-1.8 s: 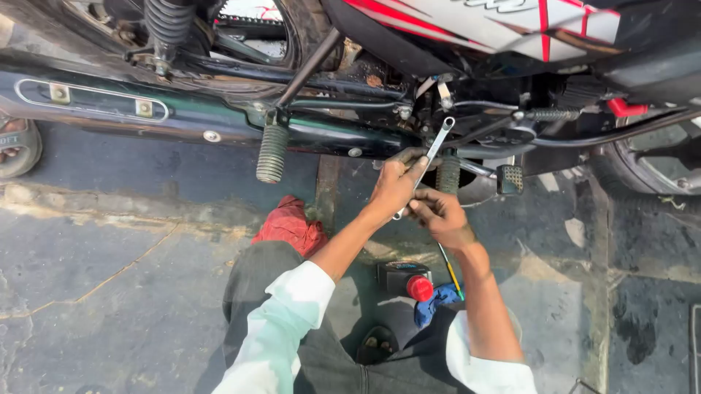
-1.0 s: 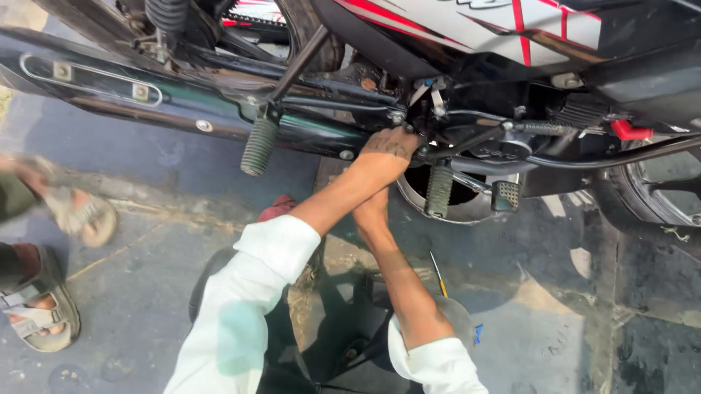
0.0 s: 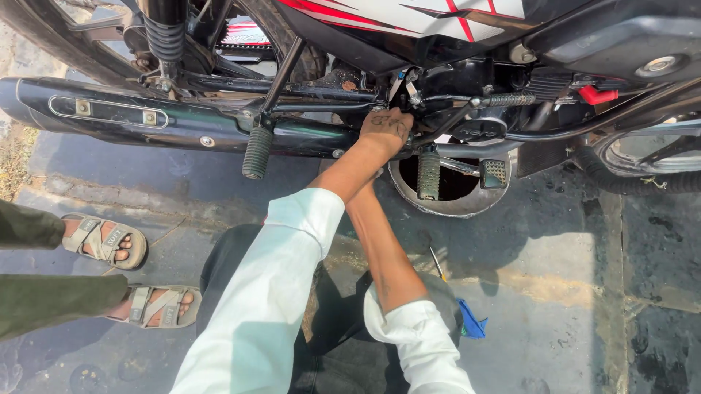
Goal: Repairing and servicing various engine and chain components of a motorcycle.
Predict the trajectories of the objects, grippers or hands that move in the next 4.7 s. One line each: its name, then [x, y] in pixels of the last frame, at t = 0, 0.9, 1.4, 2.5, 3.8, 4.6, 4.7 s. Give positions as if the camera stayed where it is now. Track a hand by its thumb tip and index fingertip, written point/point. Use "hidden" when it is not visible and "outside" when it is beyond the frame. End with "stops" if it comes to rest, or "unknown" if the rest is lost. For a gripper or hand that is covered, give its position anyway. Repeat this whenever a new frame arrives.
silver ring spanner: [349, 144] [349, 125] [388, 156] [360, 144] [350, 138] [362, 159] [354, 145]
left hand: [399, 126]/[400, 130] [399, 116]/[400, 115] [399, 113]/[401, 116] [391, 124]/[385, 111] [375, 117]/[392, 125] [370, 113]/[379, 118] [372, 116]/[389, 125]
right hand: [356, 132]/[342, 139] [348, 130]/[343, 124] [382, 156]/[373, 161] [363, 130]/[354, 130] [361, 132]/[360, 124] [372, 141]/[367, 141] [369, 134]/[366, 130]

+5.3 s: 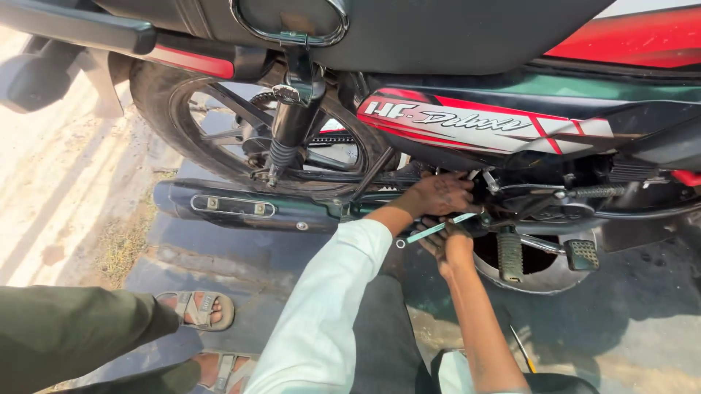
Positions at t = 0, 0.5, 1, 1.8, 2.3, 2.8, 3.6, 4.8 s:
silver ring spanner: [436, 229] [502, 254] [429, 219] [428, 218] [424, 217] [511, 233] [431, 316] [453, 317]
left hand: [448, 202]/[460, 193] [455, 202]/[466, 200] [451, 197]/[466, 201] [453, 199]/[470, 199] [454, 200]/[471, 203] [459, 199]/[468, 201] [469, 209]/[469, 203] [471, 205]/[477, 206]
right hand: [447, 218]/[439, 215] [495, 225]/[481, 231] [448, 210]/[443, 204] [450, 210]/[442, 203] [452, 207]/[442, 204] [495, 232]/[496, 242] [423, 322]/[428, 315] [508, 212]/[506, 209]

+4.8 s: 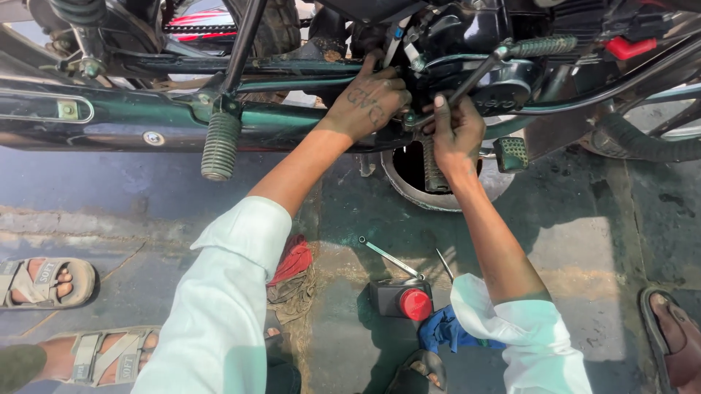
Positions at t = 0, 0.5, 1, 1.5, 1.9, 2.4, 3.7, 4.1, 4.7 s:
kick-start lever with ribbed grip: [479, 73] [479, 73] [478, 70] [473, 69] [475, 72] [475, 67] [455, 80] [466, 93] [485, 71]
left hand: [394, 99]/[402, 103] [405, 106]/[404, 101] [403, 106]/[402, 96] [409, 103]/[395, 98] [401, 103]/[399, 93] [394, 101]/[403, 93] [390, 105]/[378, 103] [415, 107]/[409, 93] [405, 100]/[401, 94]

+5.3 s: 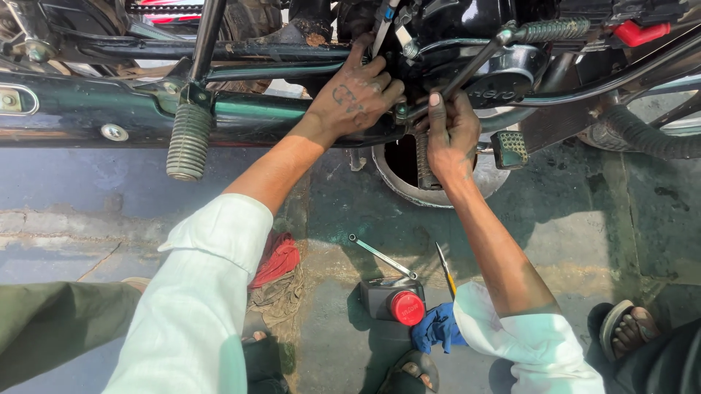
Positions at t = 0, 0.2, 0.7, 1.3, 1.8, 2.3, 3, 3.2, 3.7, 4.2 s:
kick-start lever with ribbed grip: [478, 62] [474, 62] [462, 76] [485, 62] [471, 55] stops
left hand: [396, 97]/[393, 86] [395, 103]/[392, 92] [395, 104]/[401, 80] [399, 103]/[405, 77] [397, 94]/[382, 83] [397, 95]/[384, 81] [397, 86]/[381, 80] [405, 92]/[379, 78] [403, 87]/[378, 83] [397, 88]/[383, 75]

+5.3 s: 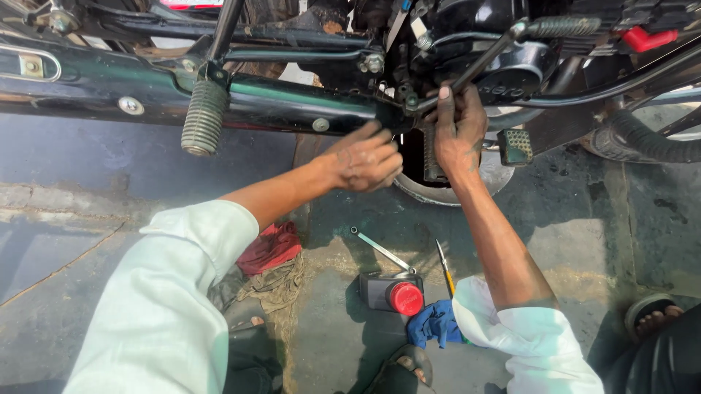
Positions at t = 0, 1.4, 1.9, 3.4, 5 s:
kick-start lever with ribbed grip: [490, 56] [443, 82] [446, 81] [435, 100] [434, 87]
small metal bolt: [394, 142] [325, 231] stops
right hand: [443, 87]/[443, 87] [435, 91]/[473, 102] [443, 73]/[433, 99] [414, 58]/[415, 113] [423, 49]/[409, 105]

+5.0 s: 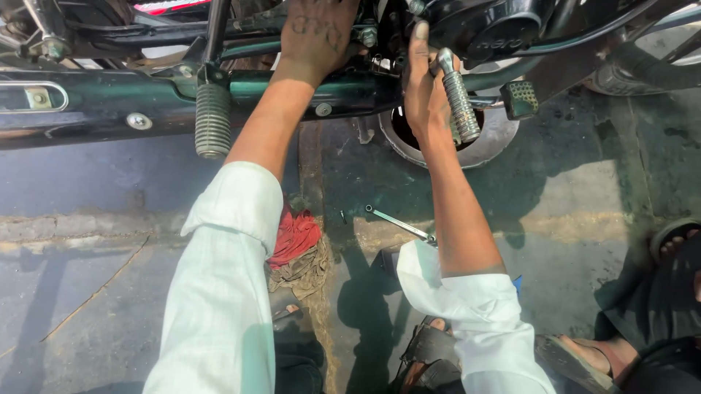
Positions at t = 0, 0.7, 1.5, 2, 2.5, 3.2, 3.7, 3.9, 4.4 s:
kick-start lever with ribbed grip: [437, 68] [418, 82] [434, 82] [527, 250] [610, 253] [384, 191] [316, 210] [289, 211] [286, 205]
dirty beige rag: [301, 274] [301, 274] [301, 274] [301, 274] [301, 274] [301, 274] [274, 276] [286, 265] [351, 192]
right hand: [423, 32]/[414, 88] [406, 63]/[403, 74] [416, 57]/[415, 85] [501, 210]/[493, 245] [684, 259]/[617, 271] [410, 188]/[381, 173] [306, 276]/[309, 253] [325, 255]/[317, 254] [385, 191]/[366, 178]

